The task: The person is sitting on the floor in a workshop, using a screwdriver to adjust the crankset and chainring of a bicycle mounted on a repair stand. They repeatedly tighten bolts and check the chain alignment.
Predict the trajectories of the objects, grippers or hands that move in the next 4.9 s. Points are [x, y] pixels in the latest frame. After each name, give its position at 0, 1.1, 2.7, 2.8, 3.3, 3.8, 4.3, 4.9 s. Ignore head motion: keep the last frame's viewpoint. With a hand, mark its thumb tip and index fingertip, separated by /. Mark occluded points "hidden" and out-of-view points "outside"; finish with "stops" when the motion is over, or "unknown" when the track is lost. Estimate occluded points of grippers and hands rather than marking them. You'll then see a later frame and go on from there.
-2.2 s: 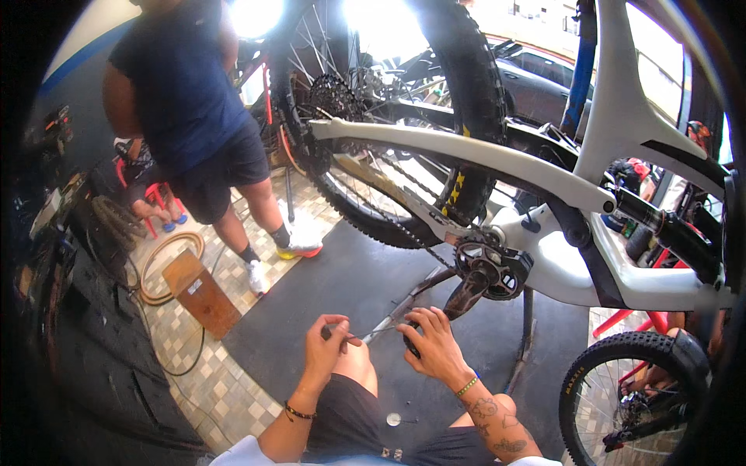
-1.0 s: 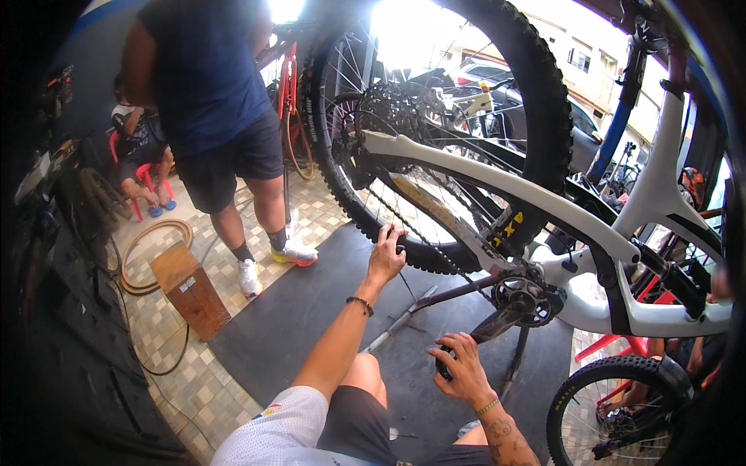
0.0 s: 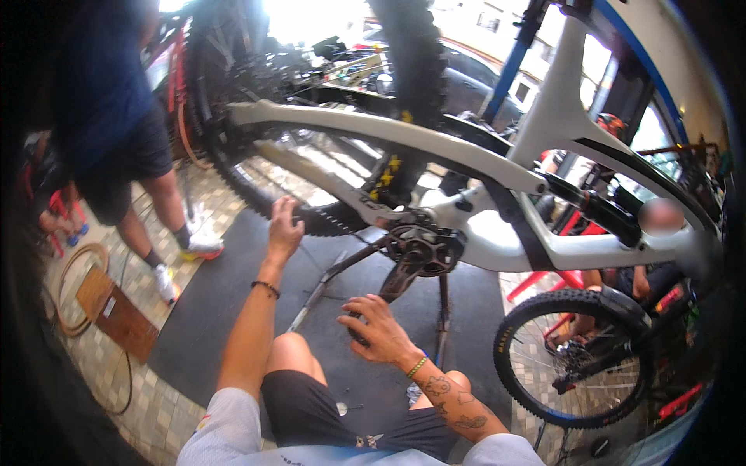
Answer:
dark T-handle hex wrench: [300, 224] [309, 242] stops

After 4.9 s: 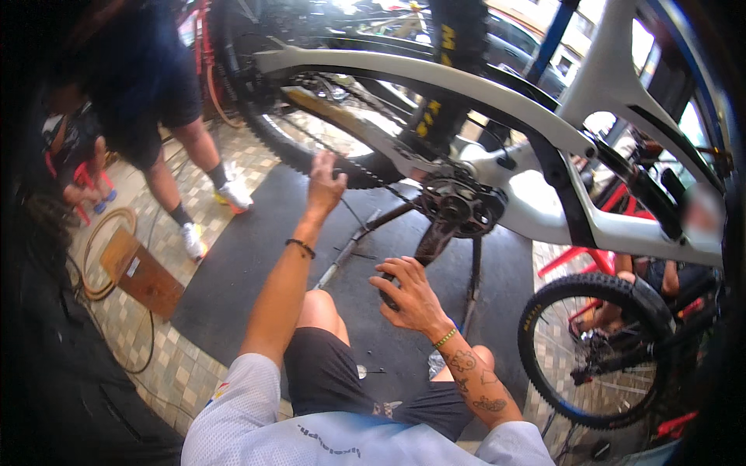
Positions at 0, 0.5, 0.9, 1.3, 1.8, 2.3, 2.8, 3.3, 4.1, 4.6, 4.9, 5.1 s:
dark T-handle hex wrench: [342, 196] [329, 270] [410, 268] [437, 255] [435, 265] [434, 277] [455, 290] [459, 280] [432, 265] [402, 255] [408, 261] [412, 262]
left hand: [337, 173]/[335, 153] [320, 251]/[331, 259] [418, 270]/[414, 249] [443, 255]/[443, 238] [451, 236]/[464, 235] [442, 272]/[438, 254] [440, 272]/[446, 248] [444, 281]/[446, 250] [443, 265]/[442, 247] [408, 247]/[409, 233] [413, 245]/[415, 230] [414, 243]/[417, 225]
right hand: [384, 303]/[372, 280] [488, 235]/[512, 200] [492, 214]/[503, 180] [491, 213]/[503, 181] [490, 213]/[501, 179] [491, 211]/[502, 179] [492, 213]/[503, 179] [494, 211]/[504, 179] [491, 213]/[500, 186] [514, 208]/[508, 183] stops

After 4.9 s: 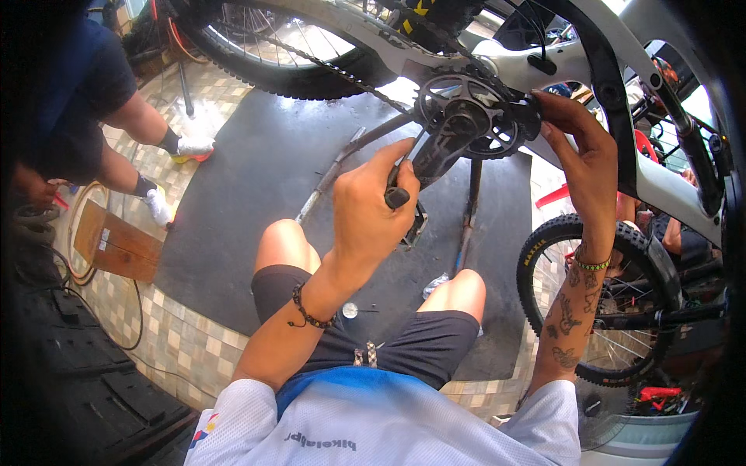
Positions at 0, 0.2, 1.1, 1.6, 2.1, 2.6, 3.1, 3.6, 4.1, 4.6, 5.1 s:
dark T-handle hex wrench: [399, 186] [404, 188] [389, 180] [381, 179] [381, 179] [376, 190] [427, 184] [440, 196] [471, 183] [469, 206] [417, 192]
left hand: [406, 165]/[407, 145] [407, 163]/[410, 138] [414, 160]/[425, 158] [399, 146]/[422, 152] [400, 149]/[424, 154] [392, 151]/[421, 157] [467, 170]/[473, 175] [465, 155]/[487, 157] [461, 173]/[455, 149] [435, 185]/[439, 154] [451, 183]/[452, 181]
right hand: [542, 127]/[535, 93] [543, 128]/[537, 95] [535, 126]/[530, 89] [550, 121]/[530, 79] [529, 93]/[527, 79] [533, 97]/[529, 69] [523, 99]/[525, 80] [523, 94]/[530, 80] [528, 106]/[533, 87] [522, 94]/[524, 79] [520, 90]/[524, 76]

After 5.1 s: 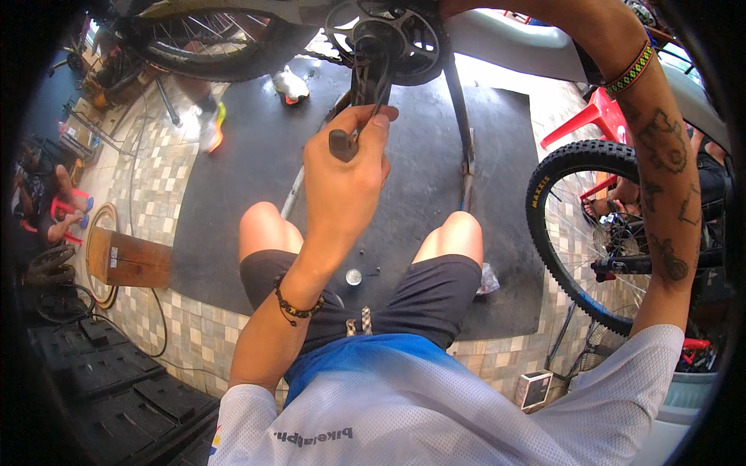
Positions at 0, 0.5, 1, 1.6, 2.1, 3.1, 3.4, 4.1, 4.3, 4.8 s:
dark T-handle hex wrench: [352, 134] [346, 135] [299, 160] [315, 128] [315, 110] [315, 115] [303, 108] [266, 179] [270, 196] [290, 178]
left hand: [385, 115]/[394, 115] [366, 110]/[399, 112] [328, 129]/[348, 126] [328, 99]/[360, 95] [339, 121]/[337, 91] [339, 91]/[357, 85] [327, 86]/[353, 81] [285, 161]/[299, 145] [285, 178]/[294, 160] [314, 154]/[314, 113]
right hand: outside outside [448, 4]/outside [461, 8]/outside [458, 6]/outside outside outside [442, 7]/outside [448, 7]/outside outside

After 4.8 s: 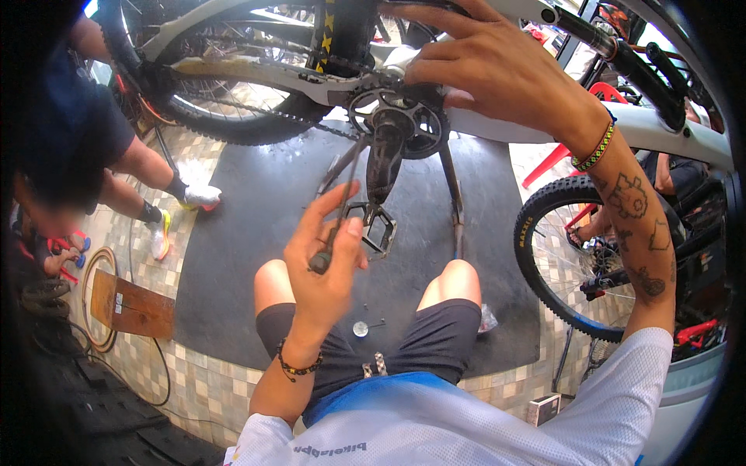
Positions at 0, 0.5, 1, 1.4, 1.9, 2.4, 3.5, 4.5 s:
dark T-handle hex wrench: [329, 242] [339, 261] [406, 287] [311, 302] hidden hidden hidden [288, 352]
black crank arm with pedal: [385, 161] [385, 165] [420, 173] [438, 174] [438, 174] [438, 174] [431, 164] hidden
left hand: [350, 223]/[344, 188] [357, 251]/[342, 234] [426, 275]/[414, 263] [312, 285]/[307, 279] [283, 351]/[277, 349] [377, 284]/[355, 244] [494, 278]/[470, 207] unknown

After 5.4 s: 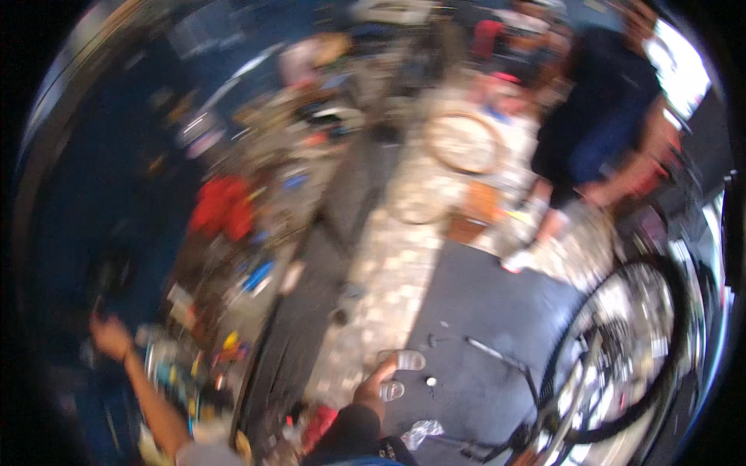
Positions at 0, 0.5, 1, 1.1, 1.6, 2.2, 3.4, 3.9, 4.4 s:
dark T-handle wrench with thin shaft: hidden hidden hidden hidden hidden [334, 372] [507, 422] [510, 423] [508, 435]
left hand: [105, 310]/[92, 307] [102, 300]/[90, 300] [101, 302]/[97, 305] [97, 299]/[93, 301] [79, 324]/[74, 312] [324, 377]/[333, 363] [507, 425]/[516, 421] [508, 427]/[517, 423] [507, 436]/[515, 437]

